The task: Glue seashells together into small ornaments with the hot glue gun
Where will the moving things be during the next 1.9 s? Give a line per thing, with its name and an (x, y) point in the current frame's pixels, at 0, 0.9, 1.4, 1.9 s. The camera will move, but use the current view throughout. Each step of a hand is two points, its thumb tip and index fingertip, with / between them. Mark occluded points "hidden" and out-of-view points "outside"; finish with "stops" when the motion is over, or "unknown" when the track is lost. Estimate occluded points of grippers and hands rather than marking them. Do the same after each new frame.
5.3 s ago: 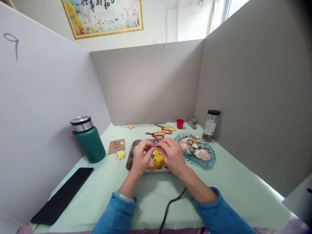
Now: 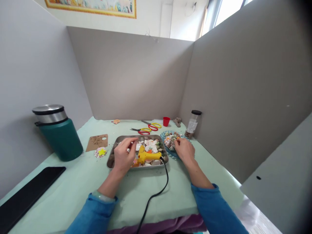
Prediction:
yellow hot glue gun: (147, 156) (141, 128) (160, 121) hidden
small seashell: (137, 140) (140, 118) (143, 123) (155, 133)
left hand: (134, 143)/(138, 141) (138, 118)/(140, 120) (145, 124)/(145, 126) (156, 135)/(157, 133)
right hand: (176, 141)/(176, 143) (157, 146)/(156, 145) (162, 137)/(166, 148) unknown

